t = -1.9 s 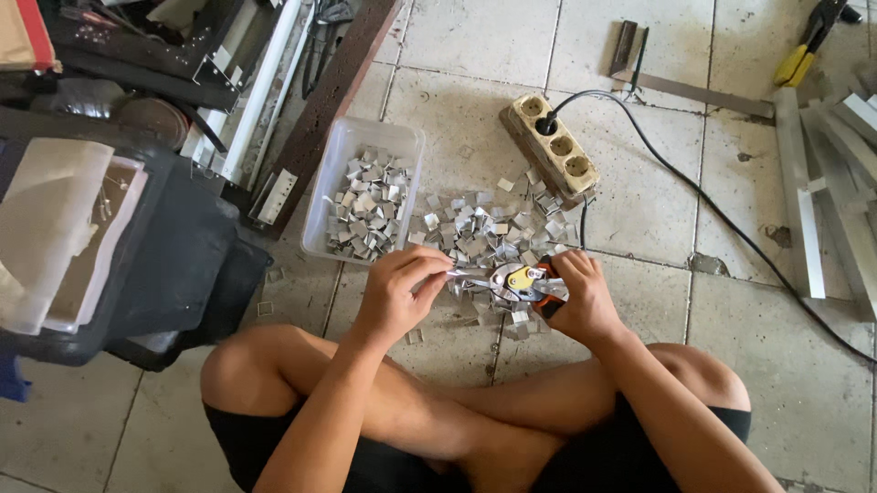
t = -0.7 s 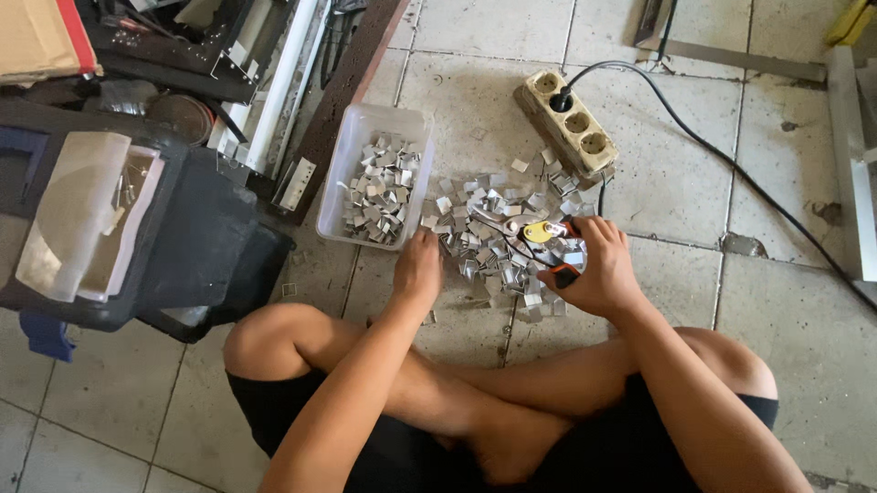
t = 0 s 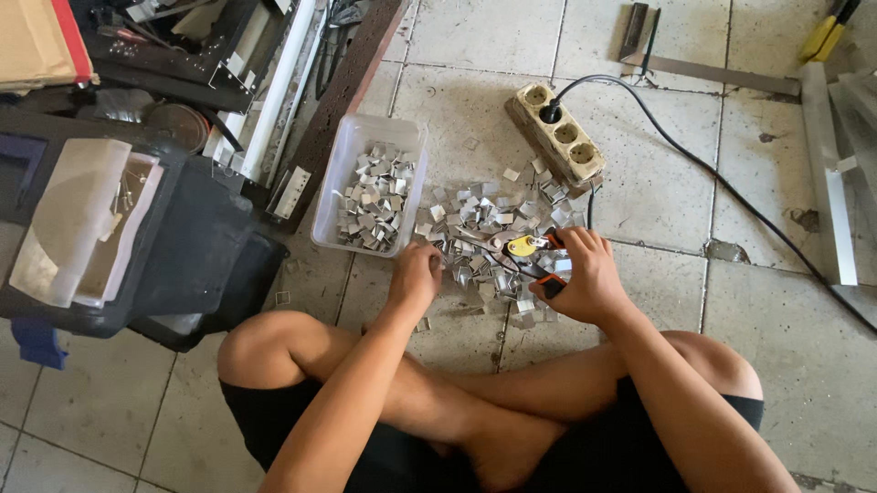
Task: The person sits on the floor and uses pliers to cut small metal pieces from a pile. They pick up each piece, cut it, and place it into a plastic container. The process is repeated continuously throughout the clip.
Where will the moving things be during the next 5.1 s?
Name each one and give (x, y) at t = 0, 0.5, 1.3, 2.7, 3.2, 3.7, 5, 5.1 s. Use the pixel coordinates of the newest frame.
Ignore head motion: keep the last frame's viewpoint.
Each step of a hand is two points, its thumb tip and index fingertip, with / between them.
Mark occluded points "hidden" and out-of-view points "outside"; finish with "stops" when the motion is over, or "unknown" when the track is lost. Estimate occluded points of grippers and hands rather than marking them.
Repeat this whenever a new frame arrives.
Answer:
yellow and orange cutting pliers: (522, 249) (520, 251) (517, 254) (513, 257) (524, 252) (522, 264) stops
left hand: (438, 270)/(440, 267) (441, 261)/(440, 258) (453, 261)/(452, 256) (449, 273)/(452, 268) (440, 246)/(444, 239) (438, 245)/(447, 241) stops

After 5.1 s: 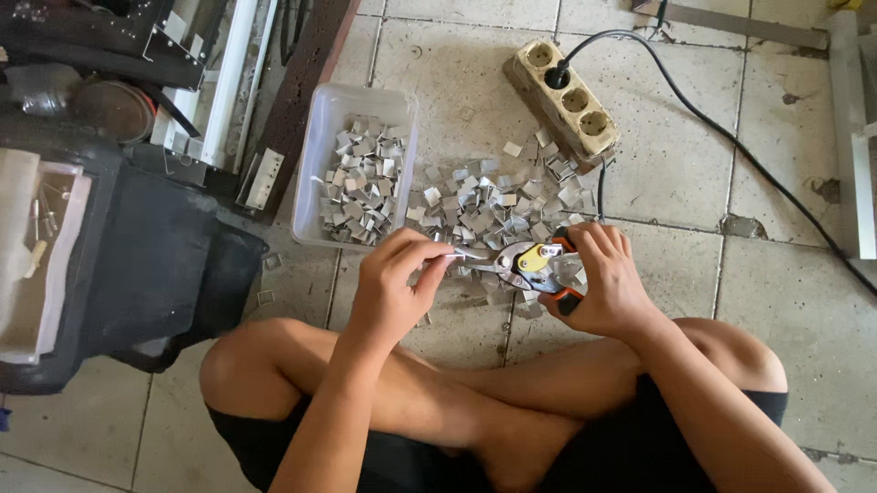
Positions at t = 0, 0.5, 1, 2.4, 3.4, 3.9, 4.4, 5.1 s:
yellow and orange cutting pliers: (533, 262) (531, 266) (533, 265) (543, 239) (522, 259) (527, 261) (551, 228) (544, 231)
small metal piece: hidden hidden hidden (444, 264) (450, 256) (459, 260) (348, 197) hidden
left hand: (446, 253)/(454, 251) (449, 254)/(453, 253) (456, 254)/(461, 256) (445, 273)/(447, 266) (441, 259)/(442, 259) (446, 260)/(450, 259) (348, 197)/(347, 193) (454, 285)/(454, 281)
right hand: (549, 298)/(566, 246) (543, 297)/(565, 267) (543, 301)/(559, 254) (571, 277)/(583, 241) (552, 289)/(561, 253) (551, 289)/(562, 246) (562, 260)/(576, 234) (568, 270)/(576, 227)

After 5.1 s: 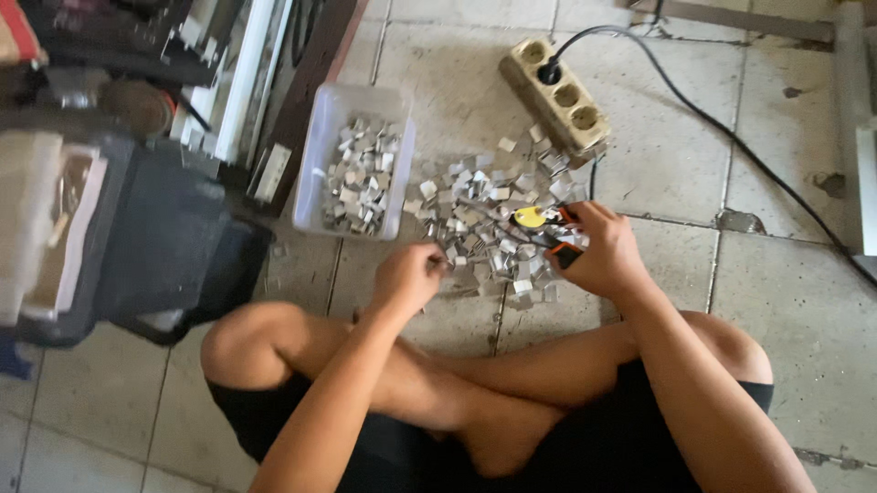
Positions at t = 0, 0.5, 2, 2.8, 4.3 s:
yellow and orange cutting pliers: (530, 220) (522, 225) (521, 242) (519, 254) (587, 174)
small metal piece: (443, 263) (443, 234) (435, 239) (438, 249) hidden
left hand: (444, 273)/(445, 269) (443, 235)/(450, 225) (432, 240)/(435, 237) (432, 248)/(439, 244) (452, 273)/(452, 269)
right hand: (554, 259)/(561, 217) (547, 262)/(557, 217) (548, 244)/(555, 235) (538, 258)/(552, 241) (558, 231)/(592, 212)

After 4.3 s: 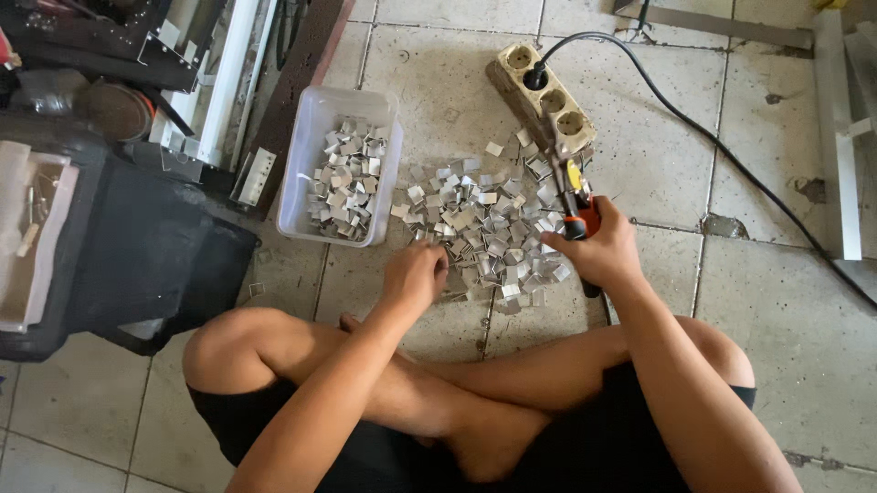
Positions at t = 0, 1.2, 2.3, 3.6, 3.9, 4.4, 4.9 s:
yellow and orange cutting pliers: (573, 181) (531, 210) (516, 226) (508, 251) (506, 257) (498, 268) (502, 270)
small metal piece: hidden (426, 240) (438, 227) (419, 246) (420, 253) (412, 269) (423, 271)
left hand: (440, 279)/(440, 275) (439, 249)/(434, 238) (438, 229)/(438, 217) (411, 249)/(415, 241) (409, 256)/(414, 250) (404, 269)/(407, 266) (416, 274)/(416, 269)
right hand: (544, 237)/(578, 218) (536, 266)/(563, 221) (526, 280)/(545, 227) (539, 259)/(552, 258) (542, 274)/(541, 241) (528, 273)/(535, 263) (522, 289)/(529, 255)

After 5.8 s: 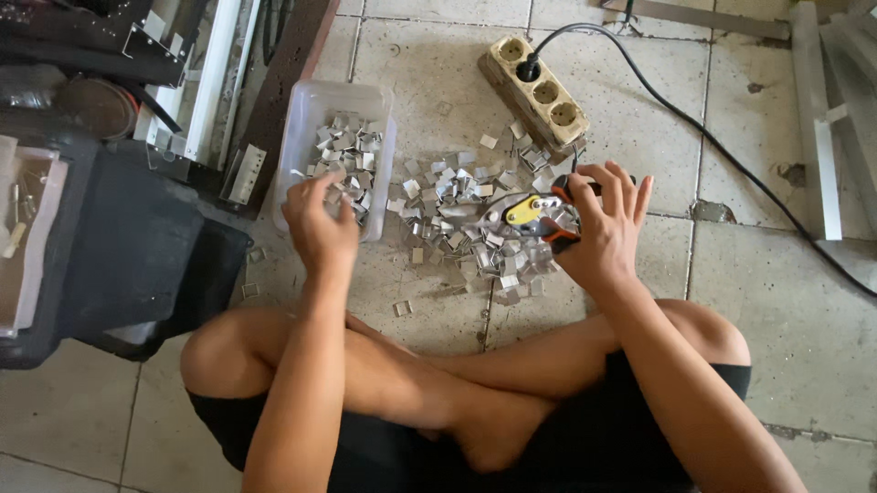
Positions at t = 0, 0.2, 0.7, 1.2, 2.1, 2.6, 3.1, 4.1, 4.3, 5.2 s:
yellow and orange cutting pliers: (523, 214) (530, 207) (516, 222) (495, 248) (502, 250) (517, 221) (508, 225) (513, 230) (513, 233) (519, 228)
small metal piece: hidden hidden (442, 260) (421, 247) (426, 249) hidden hidden hidden hidden hidden
left hand: (344, 201)/(338, 178) (449, 266)/(447, 260) (443, 269)/(448, 263) (413, 250)/(417, 247) (415, 251)/(420, 250) (386, 221)/(377, 201) (447, 247)/(446, 252) (432, 228)/(428, 218) (440, 229)/(434, 218) (435, 234)/(440, 213)
right hand: (546, 222)/(569, 185) (561, 232)/(569, 190) (551, 260)/(558, 212) (533, 281)/(532, 231) (535, 263)/(542, 245) (547, 254)/(553, 218) (541, 261)/(546, 218) (529, 262)/(542, 219) (528, 267)/(538, 221) (543, 257)/(549, 221)

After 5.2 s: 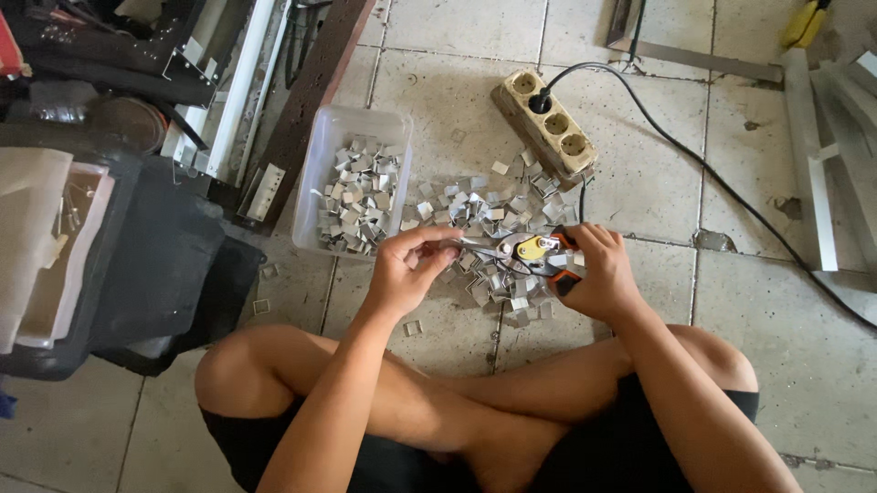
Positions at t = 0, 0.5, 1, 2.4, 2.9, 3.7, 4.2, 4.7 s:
yellow and orange cutting pliers: (532, 251) (532, 248) (532, 241) (514, 272) (514, 279) (516, 281) (529, 249) (544, 229)
small metal piece: (459, 244) (433, 224) hidden hidden hidden hidden hidden hidden
small metal piece: hidden hidden hidden (445, 271) (444, 283) (441, 286) (356, 225) hidden
left hand: (454, 254)/(460, 234) (432, 228)/(442, 216) (446, 272)/(447, 264) (439, 272)/(433, 251) (433, 283)/(424, 252) (434, 286)/(422, 250) (351, 222)/(357, 217) (429, 275)/(434, 264)
right hand: (555, 279)/(562, 245) (552, 279)/(565, 243) (557, 280)/(568, 235) (537, 302)/(546, 258) (540, 291)/(549, 270) (542, 293)/(551, 272) (546, 273)/(567, 257) (549, 269)/(576, 243)

